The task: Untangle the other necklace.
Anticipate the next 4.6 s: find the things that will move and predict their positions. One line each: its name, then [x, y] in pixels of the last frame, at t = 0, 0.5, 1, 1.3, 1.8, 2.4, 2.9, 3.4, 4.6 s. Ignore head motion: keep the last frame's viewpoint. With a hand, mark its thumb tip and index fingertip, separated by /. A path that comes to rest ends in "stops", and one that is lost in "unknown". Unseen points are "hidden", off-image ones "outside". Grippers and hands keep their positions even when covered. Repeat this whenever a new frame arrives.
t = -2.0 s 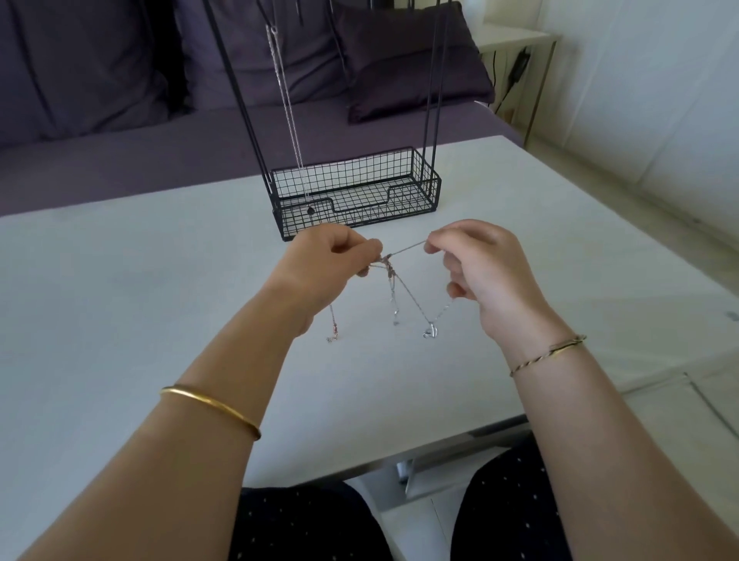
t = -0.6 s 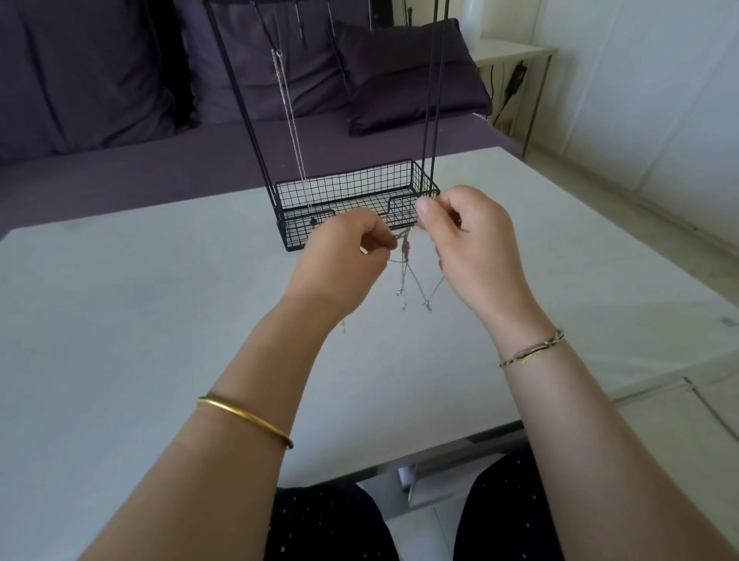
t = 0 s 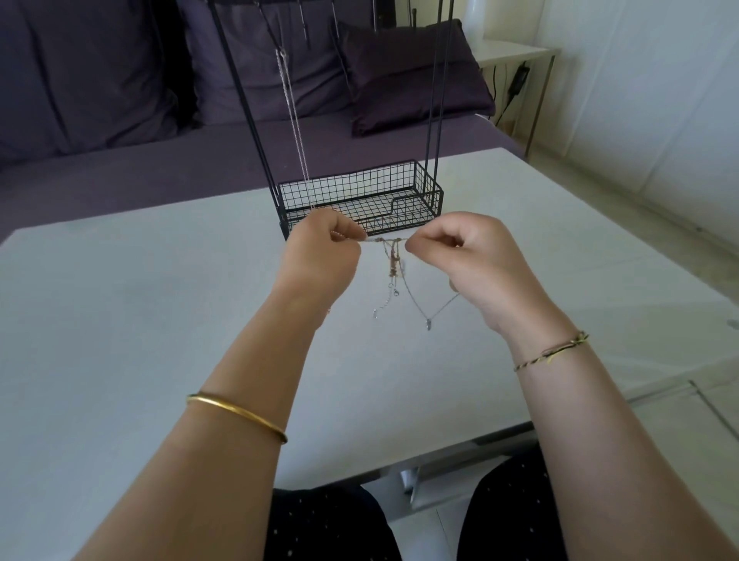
tangled silver and rose-gold necklaces: [395, 263] [396, 259] [422, 253] [413, 242] [411, 270] [417, 262] [403, 277] [402, 286] [392, 287]
left hand: [345, 243]/[367, 233] [367, 228]/[387, 247] [380, 207]/[373, 233] [376, 214]/[387, 222] [384, 238]/[393, 205] [380, 250]/[385, 260] [368, 261]/[379, 266] [389, 256]/[395, 269] [382, 264]/[389, 274]
right hand: [412, 243]/[410, 250] [422, 234]/[413, 259] [433, 229]/[432, 247] [432, 232]/[426, 253] [423, 248]/[414, 255] [434, 244]/[431, 250] [408, 253]/[405, 258] [410, 257]/[404, 260] [381, 266]/[394, 260]

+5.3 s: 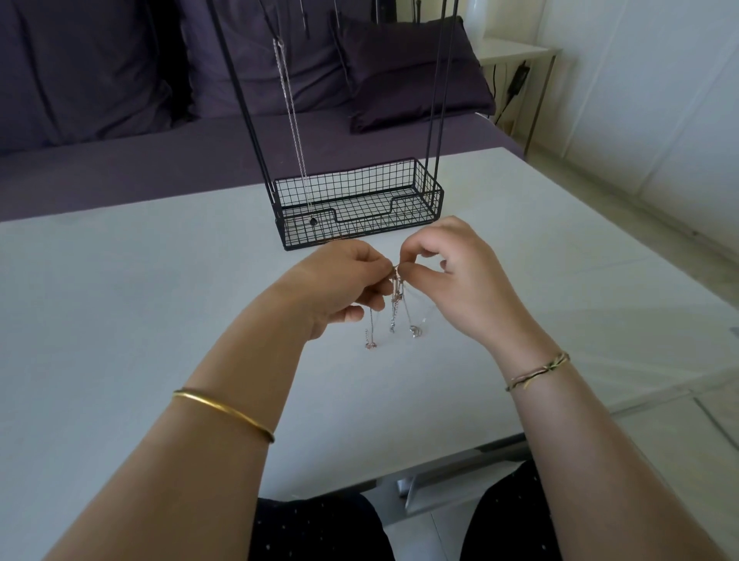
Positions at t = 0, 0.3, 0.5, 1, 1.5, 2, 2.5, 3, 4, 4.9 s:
tangled silver and rose-gold necklaces: [397, 291] [401, 286] [405, 286] [412, 288] [405, 288] [431, 272] [411, 299] [422, 311] [396, 315] [407, 316]
left hand: [389, 264]/[393, 276] [389, 254]/[388, 266] [395, 269]/[391, 268] [389, 259]/[396, 263] [393, 250]/[395, 252] [356, 274]/[367, 268] [318, 305]/[323, 322] [342, 269]/[349, 283] [369, 294]/[371, 285] [387, 281]/[387, 277]
right hand: [401, 265]/[399, 264] [414, 262]/[416, 264] [422, 262]/[420, 262] [424, 249]/[415, 241] [424, 252]/[415, 238] [457, 252]/[441, 243] [439, 281]/[422, 280] [354, 331]/[348, 327] [390, 284]/[381, 294] [398, 279]/[396, 280]

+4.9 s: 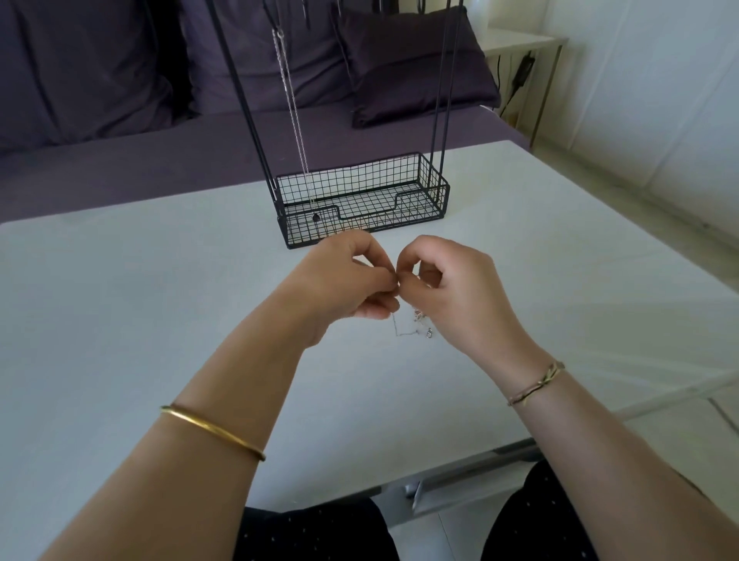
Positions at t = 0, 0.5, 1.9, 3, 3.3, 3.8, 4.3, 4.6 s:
tangled silver and rose-gold necklaces: [413, 317] [409, 320] [419, 314] [402, 319] [378, 319] [387, 302] [410, 293] [406, 295]
left hand: [392, 281]/[392, 277] [386, 280]/[374, 270] [390, 272]/[384, 262] [243, 310]/[249, 309] [364, 318]/[360, 311] [366, 290]/[368, 300] [369, 288]/[384, 285] [377, 281]/[396, 280]
right hand: [403, 278]/[402, 279] [396, 272]/[396, 275] [403, 268]/[402, 273] [419, 262]/[409, 252] [385, 320]/[388, 315] [401, 292]/[398, 298] [428, 270]/[412, 267] [402, 275]/[398, 281]

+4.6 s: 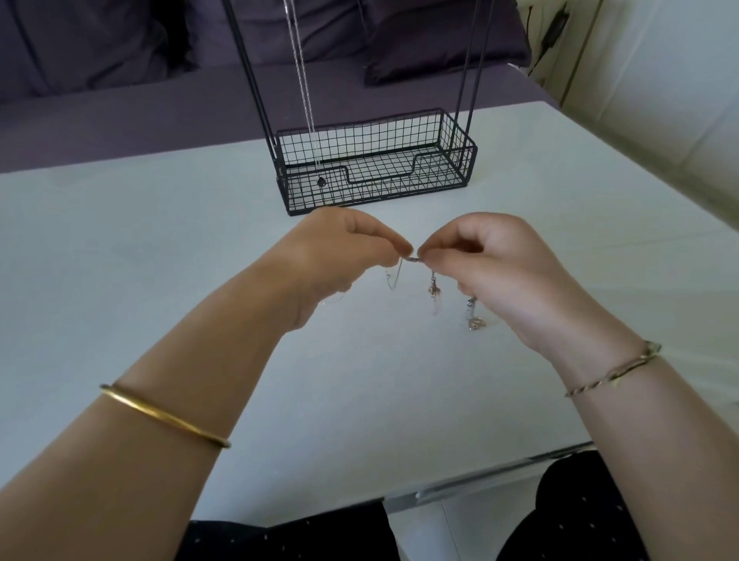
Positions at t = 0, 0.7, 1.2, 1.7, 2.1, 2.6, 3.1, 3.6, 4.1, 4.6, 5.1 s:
tangled silver and rose-gold necklaces: [426, 273] [418, 253] [414, 249] [417, 221] [434, 220] [392, 238] [448, 278] [425, 250] [446, 260] [450, 258] [455, 233]
left hand: [391, 254]/[414, 254] [379, 244]/[417, 178] [384, 242]/[463, 167] [411, 185]/[434, 170] [448, 170]/[447, 170] [396, 162]/[397, 163] [461, 237]/[465, 240] [416, 241]/[425, 253] [441, 256]/[446, 255] [439, 236]/[440, 238] [453, 223]/[451, 220]
right hand: [423, 248]/[418, 255] [430, 227]/[425, 235] [415, 191]/[402, 201] [478, 138]/[482, 129] [488, 117]/[504, 104] [467, 130]/[480, 124] [443, 157]/[438, 169] [433, 241]/[434, 244] [442, 248]/[446, 242] [451, 229]/[454, 225] [464, 224]/[452, 203]

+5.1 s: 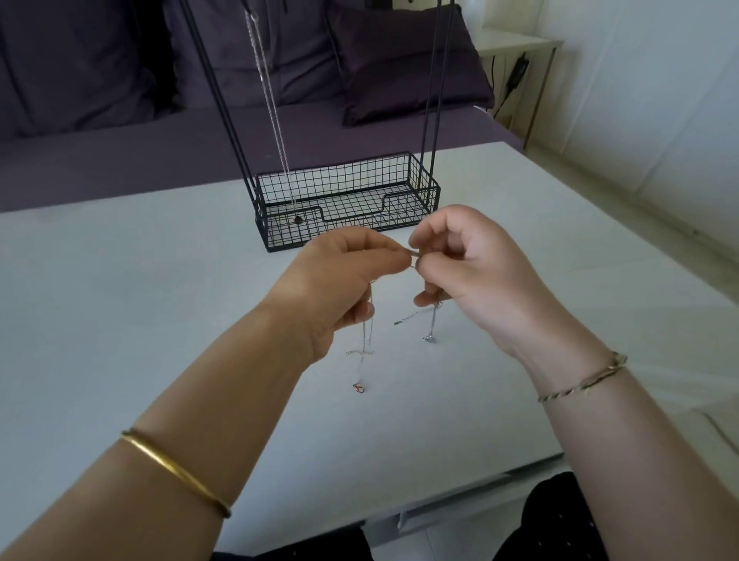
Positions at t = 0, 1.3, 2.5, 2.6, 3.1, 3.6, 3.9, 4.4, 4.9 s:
tangled silver and rose-gold necklaces: [412, 272] [386, 256] [411, 273] [408, 282] [391, 293] [396, 289] [398, 293] [417, 302] [428, 324]
left hand: [411, 262]/[408, 260] [348, 239]/[364, 234] [400, 242]/[418, 250] [398, 249]/[416, 258] [383, 248]/[407, 254] [406, 229]/[410, 250] [399, 233]/[416, 252] [379, 289]/[376, 292] [283, 320]/[296, 300]
right hand: [422, 262]/[408, 246] [434, 261]/[424, 258] [432, 242]/[426, 245] [434, 242]/[422, 250] [436, 234]/[440, 236] [429, 264]/[421, 251] [439, 247]/[439, 248] [462, 262]/[463, 270] [477, 286]/[475, 297]

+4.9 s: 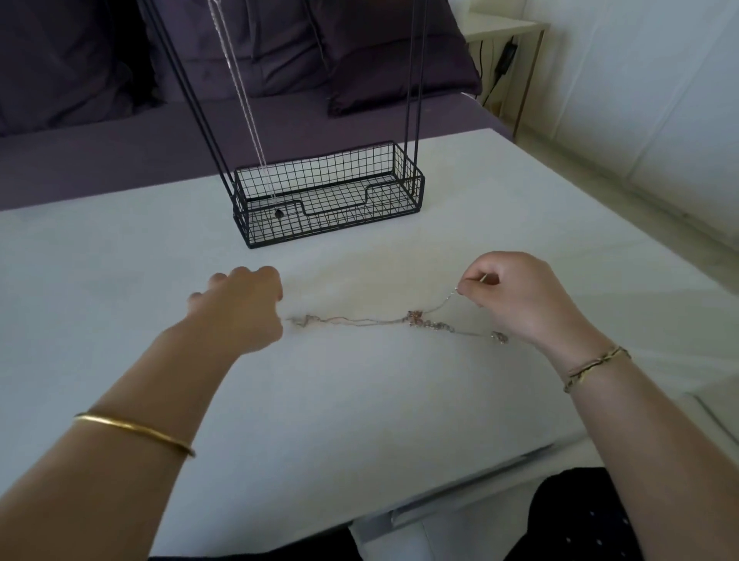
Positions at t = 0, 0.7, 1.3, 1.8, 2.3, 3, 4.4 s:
tangled silver and rose-gold necklaces: [413, 318] [422, 320] [422, 277] [434, 273] [430, 273] [427, 282] [413, 291]
left hand: [264, 320]/[278, 299] [410, 304]/[410, 305] [385, 265]/[405, 286] [426, 253]/[432, 262] [426, 248]/[430, 257] [423, 238]/[429, 252] [428, 258]/[430, 261]
right hand: [463, 278]/[461, 290] [442, 317]/[437, 316] [465, 281]/[456, 272] [449, 265]/[446, 264] [449, 251]/[444, 262] [433, 268]/[437, 270] [448, 252]/[446, 260]

